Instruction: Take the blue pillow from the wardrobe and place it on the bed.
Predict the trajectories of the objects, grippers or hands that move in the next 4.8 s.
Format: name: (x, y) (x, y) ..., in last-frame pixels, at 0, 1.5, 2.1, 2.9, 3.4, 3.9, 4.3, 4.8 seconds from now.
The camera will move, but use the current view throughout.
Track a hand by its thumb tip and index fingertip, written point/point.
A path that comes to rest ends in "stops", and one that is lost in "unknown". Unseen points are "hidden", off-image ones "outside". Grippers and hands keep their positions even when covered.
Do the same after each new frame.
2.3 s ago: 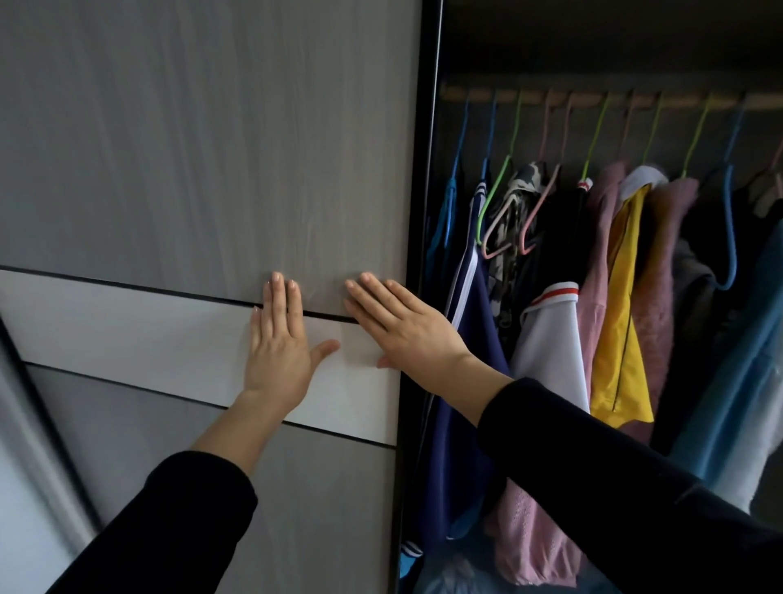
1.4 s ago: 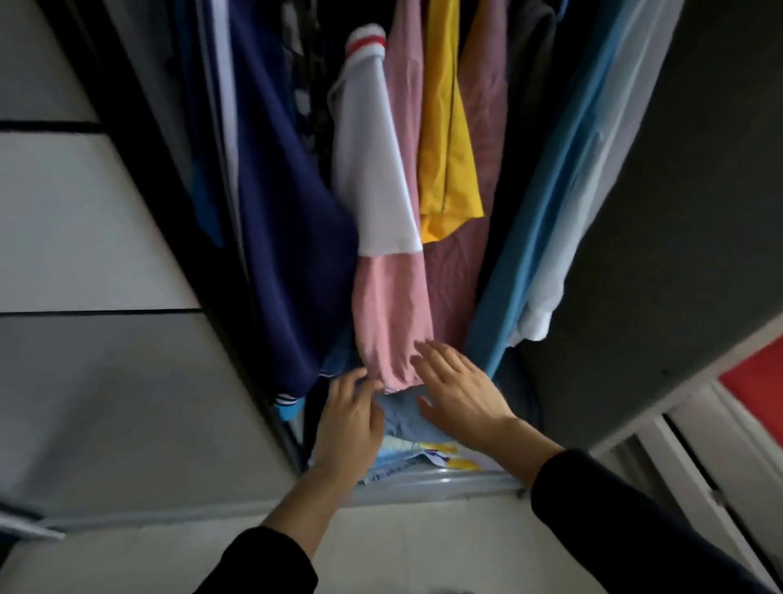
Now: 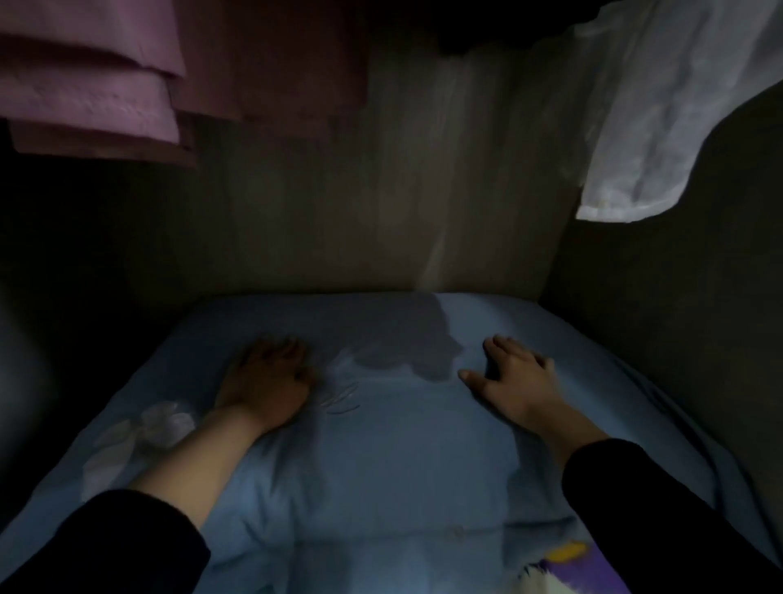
blue pillow: (391, 435) (360, 526) hidden hidden hidden outside outside outside
left hand: (313, 365)/(304, 336) (267, 432)/(273, 446) unknown
right hand: (466, 368)/(484, 349) (469, 495)/(484, 515) unknown

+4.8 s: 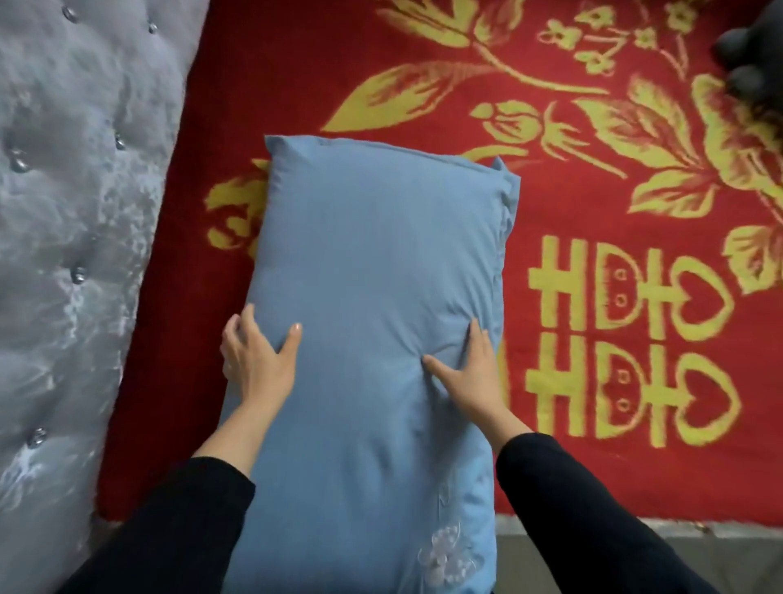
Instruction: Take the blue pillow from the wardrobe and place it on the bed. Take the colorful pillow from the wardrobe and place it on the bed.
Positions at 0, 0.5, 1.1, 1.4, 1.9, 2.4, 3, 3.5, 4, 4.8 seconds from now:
blue pillow: (373, 367) (373, 365) (353, 208) (322, 100) (301, 61) (300, 44) (313, 49) (314, 36) stops
left hand: (298, 328)/(251, 307) (328, 319)/(256, 290) (301, 108)/(247, 49) outside (294, 114)/(255, 43) (291, 138)/(263, 54) (276, 145)/(256, 105) (291, 284)/(280, 259) outside outside
right hand: (424, 357)/(474, 321) (424, 345)/(473, 317) (423, 145)/(468, 101) (424, 24)/outside (323, 121)/(335, 61) (355, 96)/(382, 110) (353, 135)/(390, 116) (339, 284)/(343, 241) outside outside

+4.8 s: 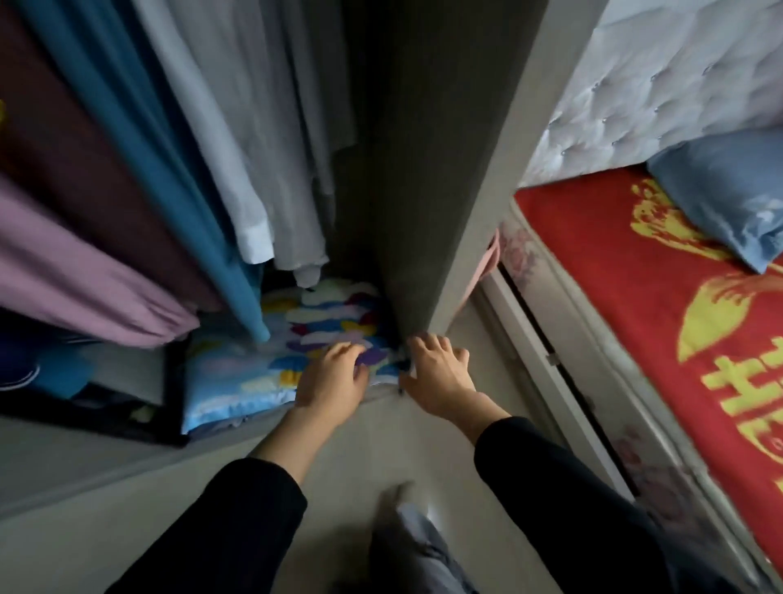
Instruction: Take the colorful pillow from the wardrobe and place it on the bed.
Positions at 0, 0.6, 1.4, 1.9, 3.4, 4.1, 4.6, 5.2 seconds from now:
colorful feather-patterned pillow: (281, 355) (281, 355) (281, 355) (285, 351) (251, 415) (263, 565) (646, 591) (766, 338)
left hand: (362, 361)/(363, 343) (281, 360)/(283, 349) (273, 349)/(261, 333) (270, 337)/(263, 325) (234, 359)/(227, 366) (236, 441)/(227, 454) (537, 444)/(524, 458) (694, 270)/(682, 282)
right hand: (400, 371)/(409, 343) (309, 365)/(317, 344) (311, 351)/(327, 327) (316, 340)/(321, 328) (313, 386)/(312, 393) (371, 500)/(373, 511) (750, 520)/(756, 539) outside

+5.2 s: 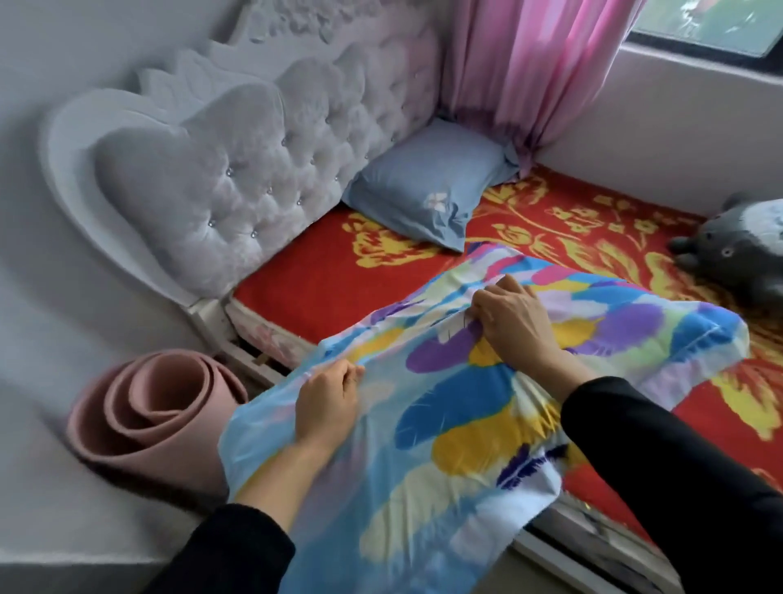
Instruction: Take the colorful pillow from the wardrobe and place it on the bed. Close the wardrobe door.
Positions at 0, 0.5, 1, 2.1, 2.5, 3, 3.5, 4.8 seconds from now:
colorful feather-patterned pillow: (434, 410) (359, 250) (335, 221) (345, 247) (343, 252) (335, 251) stops
left hand: (354, 365)/(351, 384) (324, 233)/(321, 242) (321, 236)/(317, 236) (319, 246)/(304, 230) (309, 260)/(298, 238) (317, 278)/(302, 267) (258, 412)/(246, 405) unknown
right hand: (479, 308)/(483, 318) (403, 200)/(407, 207) (374, 203)/(371, 204) (372, 275)/(393, 284) (367, 281)/(398, 287) (346, 276)/(362, 270) (299, 401)/(298, 373) unknown

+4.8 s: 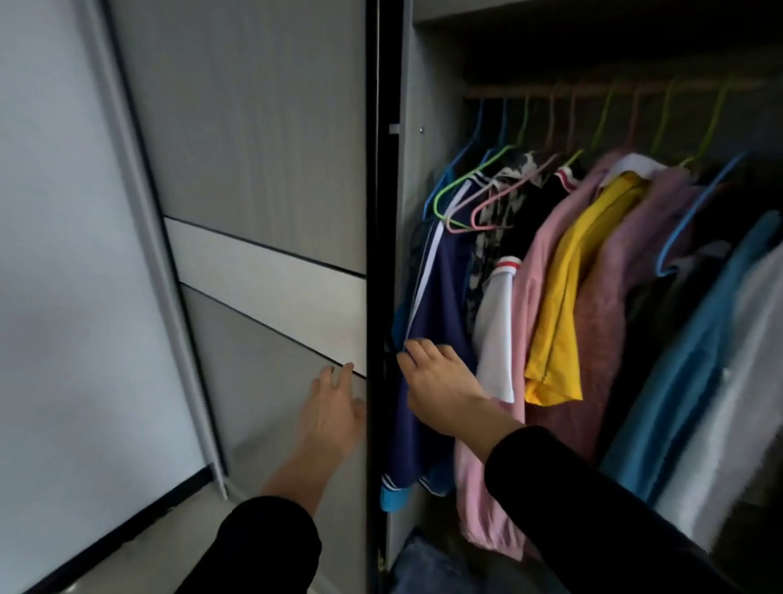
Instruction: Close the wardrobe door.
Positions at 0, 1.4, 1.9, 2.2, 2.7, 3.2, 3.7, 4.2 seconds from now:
gray sliding wardrobe door with white stripe: (263, 233) (275, 218) (350, 255) (420, 263) (608, 301) outside outside outside
left hand: (355, 396)/(347, 359) (384, 334)/(364, 286) (480, 379)/(457, 312) (534, 420)/(537, 344) (668, 502)/(744, 425) outside outside outside
right hand: (409, 385)/(399, 351) (378, 265)/(369, 228) (494, 295)/(476, 250) (602, 324)/(581, 269) outside outside outside outside

